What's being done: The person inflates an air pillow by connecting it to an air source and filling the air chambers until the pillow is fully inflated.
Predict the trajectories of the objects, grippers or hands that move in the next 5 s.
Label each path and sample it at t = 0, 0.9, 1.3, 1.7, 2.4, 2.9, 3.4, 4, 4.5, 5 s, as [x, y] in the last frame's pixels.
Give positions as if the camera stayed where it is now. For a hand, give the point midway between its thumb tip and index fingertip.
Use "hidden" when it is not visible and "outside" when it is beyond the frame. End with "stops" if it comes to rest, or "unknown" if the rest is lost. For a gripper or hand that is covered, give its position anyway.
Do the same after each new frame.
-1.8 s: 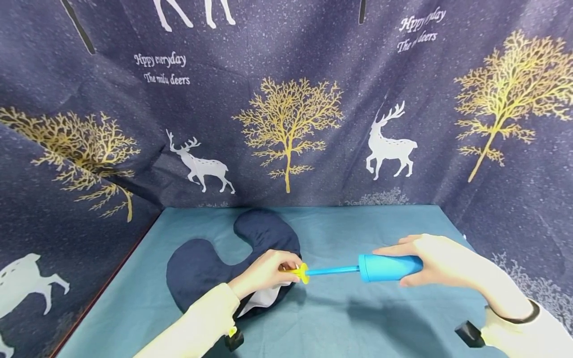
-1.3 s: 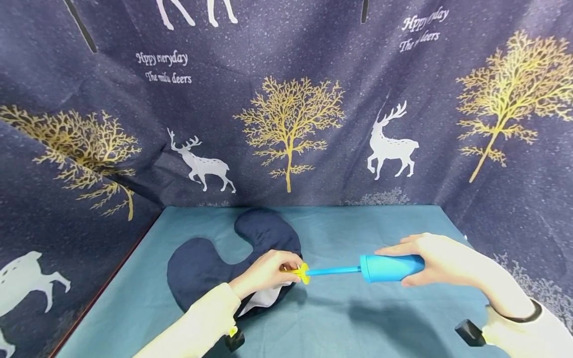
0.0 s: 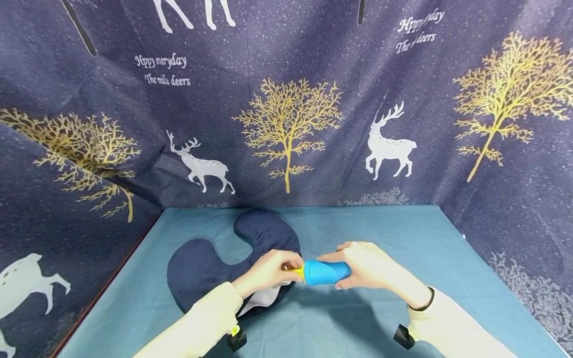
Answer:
blue hand air pump with yellow nozzle: [327, 271] [371, 270] [389, 268] [383, 269] [349, 270] [327, 274] [328, 274] [364, 273] [389, 267] [377, 267]
right hand: [328, 275] [373, 273] [392, 270] [388, 271] [352, 273] [330, 276] [330, 278] [367, 275] [392, 270] [380, 270]

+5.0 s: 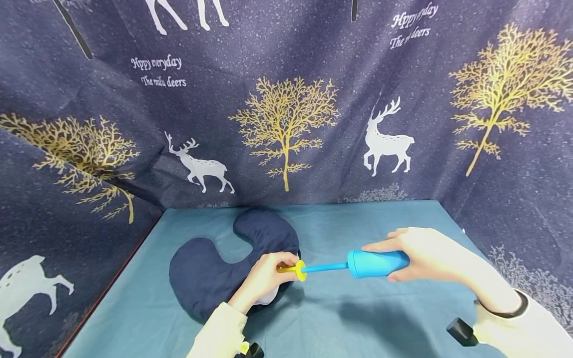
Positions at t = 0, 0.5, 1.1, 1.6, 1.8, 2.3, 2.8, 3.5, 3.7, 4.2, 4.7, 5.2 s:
blue hand air pump with yellow nozzle: [373, 263] [348, 264] [323, 266] [325, 267] [335, 264] [368, 259] [388, 253] [347, 259] [336, 262] [323, 264] [343, 260] [375, 255]
right hand: [376, 266] [350, 266] [325, 268] [330, 268] [339, 266] [370, 262] [391, 256] [349, 262] [337, 263] [325, 266] [344, 263] [378, 258]

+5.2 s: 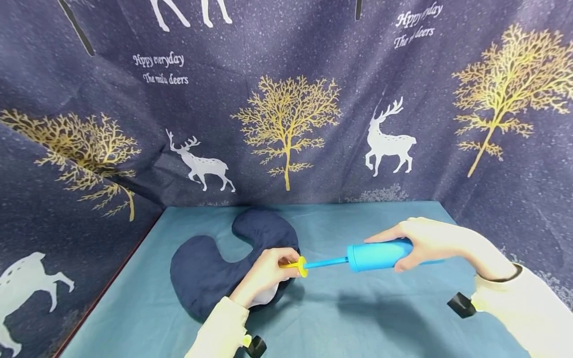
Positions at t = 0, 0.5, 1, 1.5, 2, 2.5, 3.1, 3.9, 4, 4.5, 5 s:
blue hand air pump with yellow nozzle: [377, 256] [390, 259] [364, 258] [338, 259] [320, 265] [338, 261] [380, 256] [364, 257] [358, 257] [330, 261] [318, 265]
right hand: [380, 258] [394, 261] [368, 260] [340, 259] [322, 266] [341, 263] [382, 257] [364, 259] [358, 259] [331, 262] [318, 268]

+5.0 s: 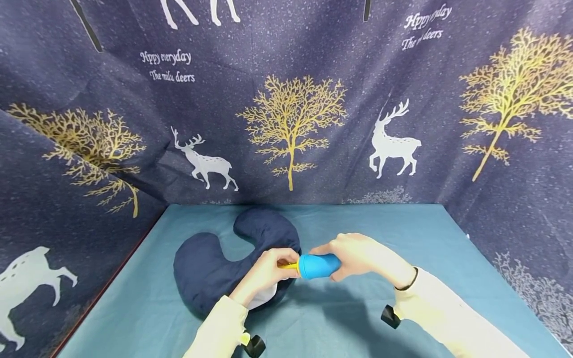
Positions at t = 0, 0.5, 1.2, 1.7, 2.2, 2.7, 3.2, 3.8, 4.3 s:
blue hand air pump with yellow nozzle: [321, 266] [326, 266] [372, 260] [391, 257] [369, 259] [339, 260] [320, 264] [331, 264] [361, 259]
right hand: [320, 268] [328, 268] [372, 264] [391, 261] [368, 262] [341, 261] [321, 265] [334, 265] [361, 262]

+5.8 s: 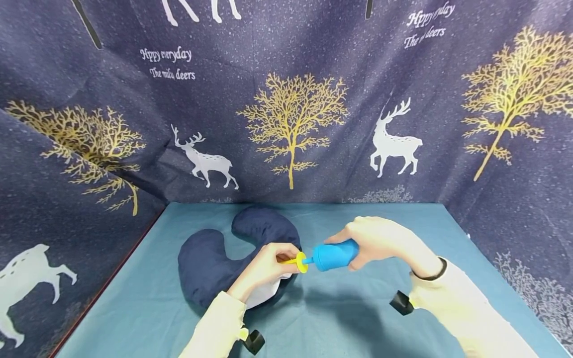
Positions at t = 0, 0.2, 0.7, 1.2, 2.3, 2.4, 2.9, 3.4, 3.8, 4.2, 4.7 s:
blue hand air pump with yellow nozzle: [336, 256] [323, 257] [322, 259] [350, 250] [375, 241] [369, 241] [332, 249] [319, 254] [327, 254] [352, 250] [390, 243]
right hand: [337, 257] [325, 258] [325, 261] [353, 253] [378, 245] [372, 245] [335, 252] [320, 256] [330, 256] [356, 253] [393, 247]

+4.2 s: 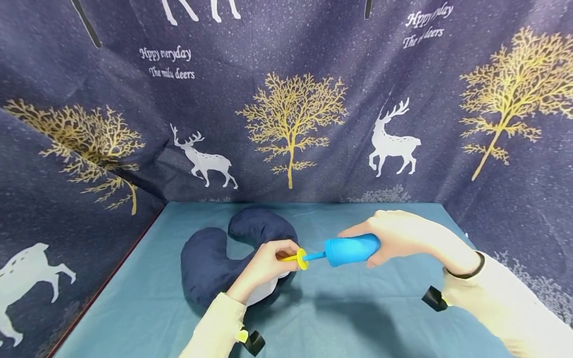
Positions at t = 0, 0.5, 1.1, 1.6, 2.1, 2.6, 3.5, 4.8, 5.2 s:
blue hand air pump with yellow nozzle: [351, 249] [389, 242] [370, 243] [337, 250] [327, 254] [331, 255] [385, 248] [352, 252] [330, 255]
right hand: [354, 251] [392, 246] [370, 247] [338, 254] [328, 257] [334, 258] [386, 252] [353, 256] [332, 258]

